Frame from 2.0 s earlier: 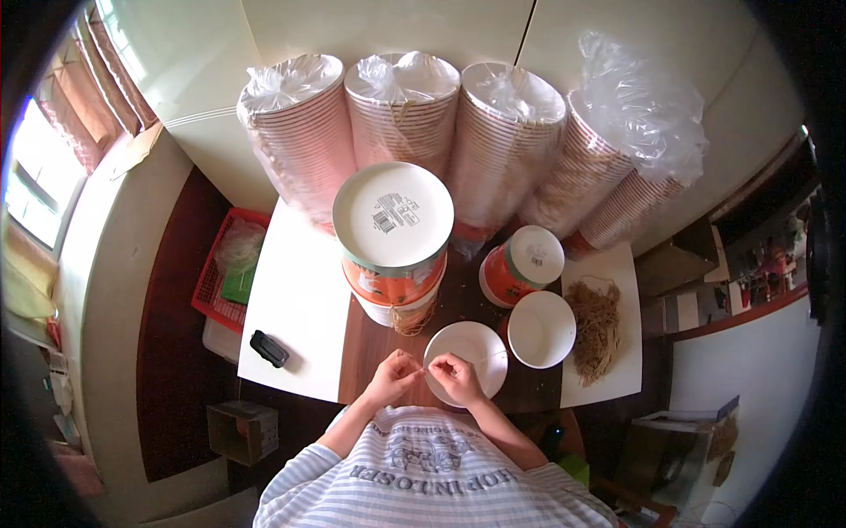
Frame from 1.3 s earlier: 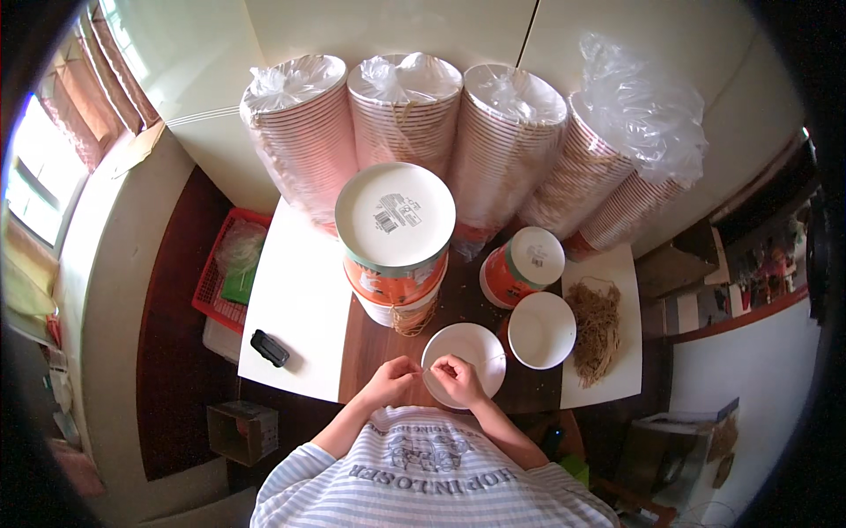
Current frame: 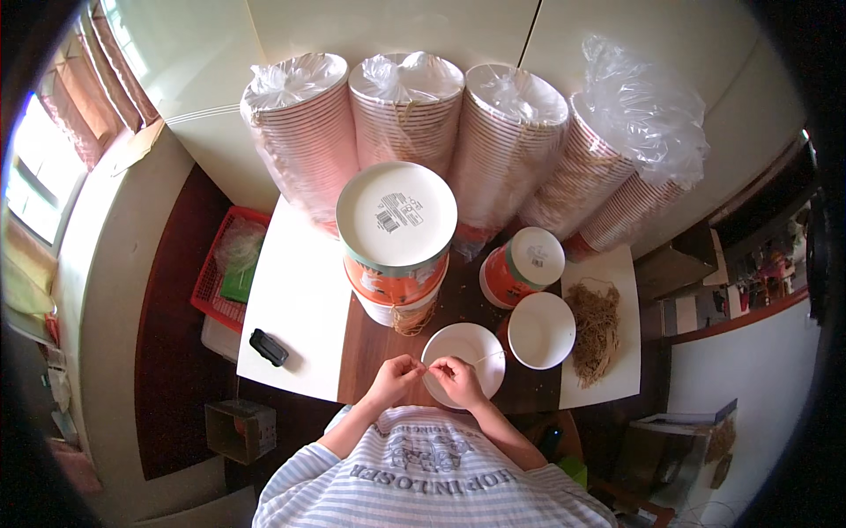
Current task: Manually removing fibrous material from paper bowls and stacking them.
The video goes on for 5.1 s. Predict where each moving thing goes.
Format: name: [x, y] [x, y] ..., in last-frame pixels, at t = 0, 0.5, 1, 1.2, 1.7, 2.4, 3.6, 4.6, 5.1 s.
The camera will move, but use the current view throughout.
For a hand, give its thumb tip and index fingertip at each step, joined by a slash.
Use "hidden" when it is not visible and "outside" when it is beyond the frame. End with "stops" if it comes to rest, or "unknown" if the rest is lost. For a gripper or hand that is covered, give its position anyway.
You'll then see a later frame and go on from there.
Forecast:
orange printed paper bucket: [463, 362] [463, 362] [463, 362] [464, 362] [462, 362] [463, 329] [467, 325] [422, 387] [380, 180]
piece of jute twine: [427, 367] [428, 368] [427, 366] [429, 369] [419, 379] [435, 371] [477, 345] [471, 359] [404, 274]
left hand: [422, 368]/[423, 370] [422, 365]/[417, 364] [420, 375]/[424, 367] [420, 375]/[423, 369] [411, 373]/[411, 367] [422, 373]/[423, 366] [439, 355]/[440, 358] [364, 344]/[373, 309] [317, 220]/[333, 219]
right hand: [432, 369]/[433, 366] [435, 369]/[436, 369] [433, 367]/[435, 363] [433, 368]/[441, 358] [423, 406]/[426, 393] [432, 390]/[437, 385] [439, 390]/[439, 392] [493, 359]/[487, 353] [465, 199]/[454, 185]

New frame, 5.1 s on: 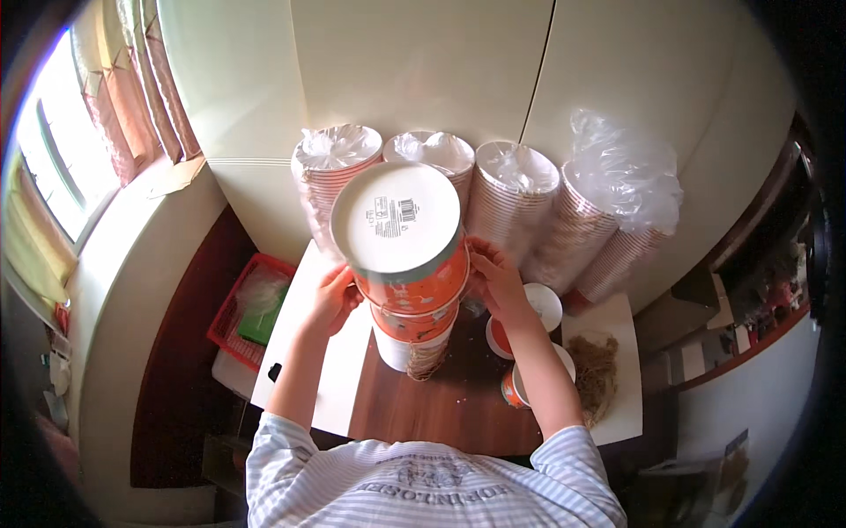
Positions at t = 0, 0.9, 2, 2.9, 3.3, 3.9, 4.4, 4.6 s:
orange printed paper bucket: [402, 240] [416, 274] stops
piece of jute twine: [420, 315] [423, 341] [448, 336] [446, 344] [446, 345] hidden hidden hidden
left hand: [351, 266]/[364, 267] [367, 301]/[372, 314] [387, 327]/[387, 334] [385, 326]/[383, 334] [384, 329]/[384, 338] [393, 398]/[393, 403] [408, 411]/[405, 417] [407, 413]/[405, 419]
right hand: [472, 255]/[464, 244] [467, 291]/[461, 283] [461, 297]/[455, 284] [458, 308]/[459, 289] [460, 307]/[461, 296] [515, 339]/[523, 317] [514, 345]/[536, 320] [505, 396]/[521, 382]

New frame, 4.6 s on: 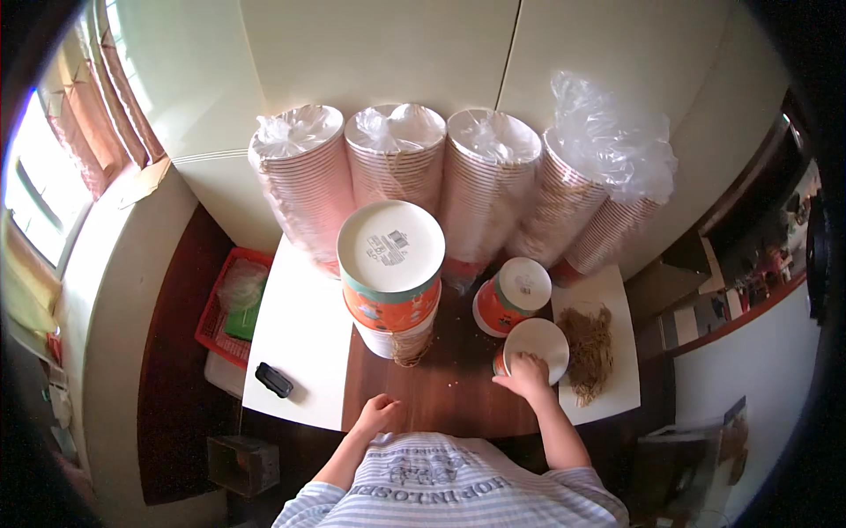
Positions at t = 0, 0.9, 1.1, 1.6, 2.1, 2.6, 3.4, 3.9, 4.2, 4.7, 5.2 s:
orange printed paper bucket: [534, 352] [470, 381] [468, 379] [482, 389] [476, 400] stops
piece of jute twine: hidden hidden hidden hidden [548, 346] [546, 352] [512, 379] [514, 388] stops
left hand: [400, 401]/[398, 407] [419, 391]/[420, 389] [414, 388]/[416, 384] [438, 400]/[431, 401] [432, 405]/[425, 401] [422, 400]/[419, 395] [448, 400]/[449, 396] [431, 413]/[430, 411] [426, 413]/[427, 409] [424, 402]/[428, 395] [426, 401]/[429, 393]
right hand: [498, 376]/[515, 361] [500, 392]/[499, 394] [493, 399]/[493, 397] [449, 426]/[450, 420] [525, 355]/[528, 351] [515, 358]/[517, 357] [462, 400]/[461, 394] [443, 415]/[443, 411] [439, 410]/[441, 407] [440, 399]/[442, 396] [438, 397]/[439, 395]

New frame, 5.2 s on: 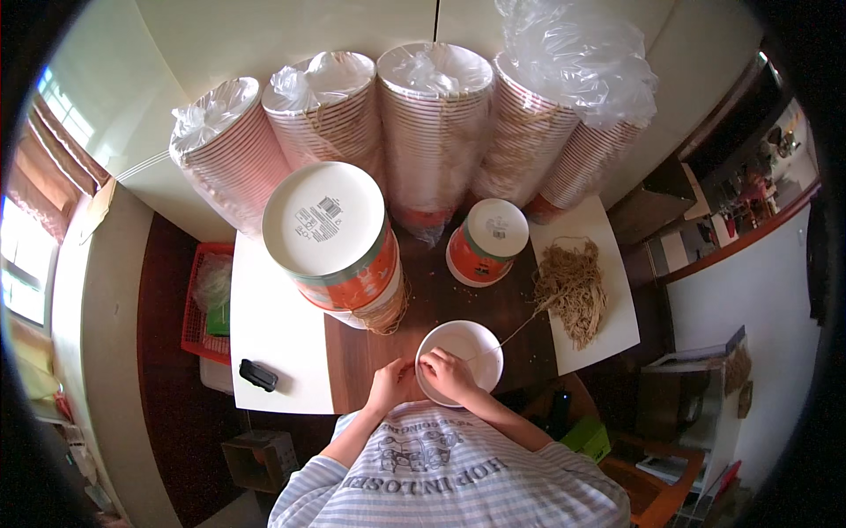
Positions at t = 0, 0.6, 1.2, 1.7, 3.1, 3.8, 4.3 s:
piece of jute twine: [501, 345] [500, 345] [500, 345] [497, 345] [425, 367] [419, 370] [414, 365]
right hand: [423, 364]/[424, 361] [425, 363]/[426, 360] [426, 362]/[426, 360] [424, 364]/[424, 360] [432, 368]/[431, 363] [421, 386]/[422, 382] [416, 372]/[415, 364]

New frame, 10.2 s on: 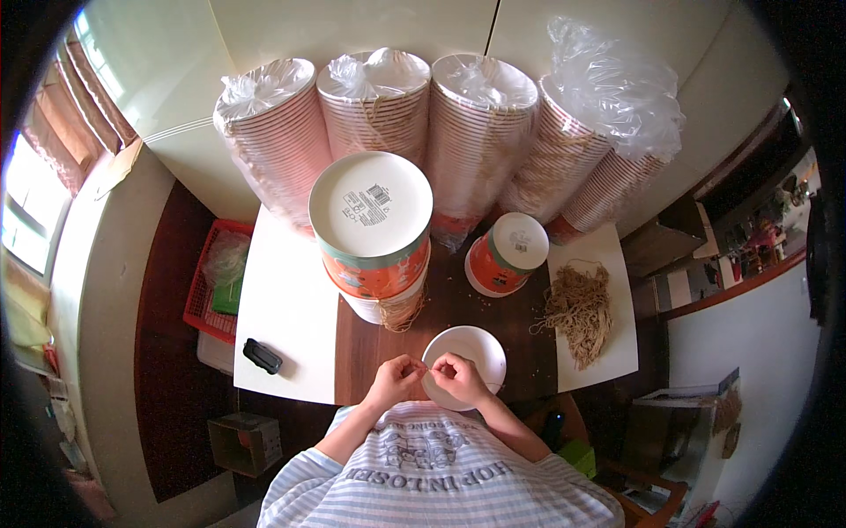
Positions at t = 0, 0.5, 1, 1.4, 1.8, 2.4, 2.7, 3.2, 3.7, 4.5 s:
orange printed paper bucket: [464, 367] [462, 366] [461, 363] [480, 322] [461, 345] [474, 314] [474, 314] [474, 314] [477, 310] [469, 303]
piece of jute twine: [428, 370] [425, 370] [415, 371] [440, 359] [430, 377] [449, 360] [446, 359] [450, 358] [448, 366] [452, 369]
left hand: [421, 369]/[422, 368] [417, 367]/[418, 365] [409, 365]/[409, 361] [426, 362]/[425, 359] [416, 359]/[419, 358] [427, 358]/[430, 356] [443, 372]/[445, 375] [446, 367]/[447, 369] [450, 343]/[451, 346] [455, 342]/[457, 347]
right hand: [432, 372]/[436, 370] [431, 371]/[433, 371] [424, 396]/[433, 377] [452, 368]/[461, 360] [434, 392]/[445, 386] [448, 381]/[452, 378] [442, 388]/[443, 383] [445, 391]/[450, 392] [451, 402]/[455, 401] [449, 394]/[453, 387]

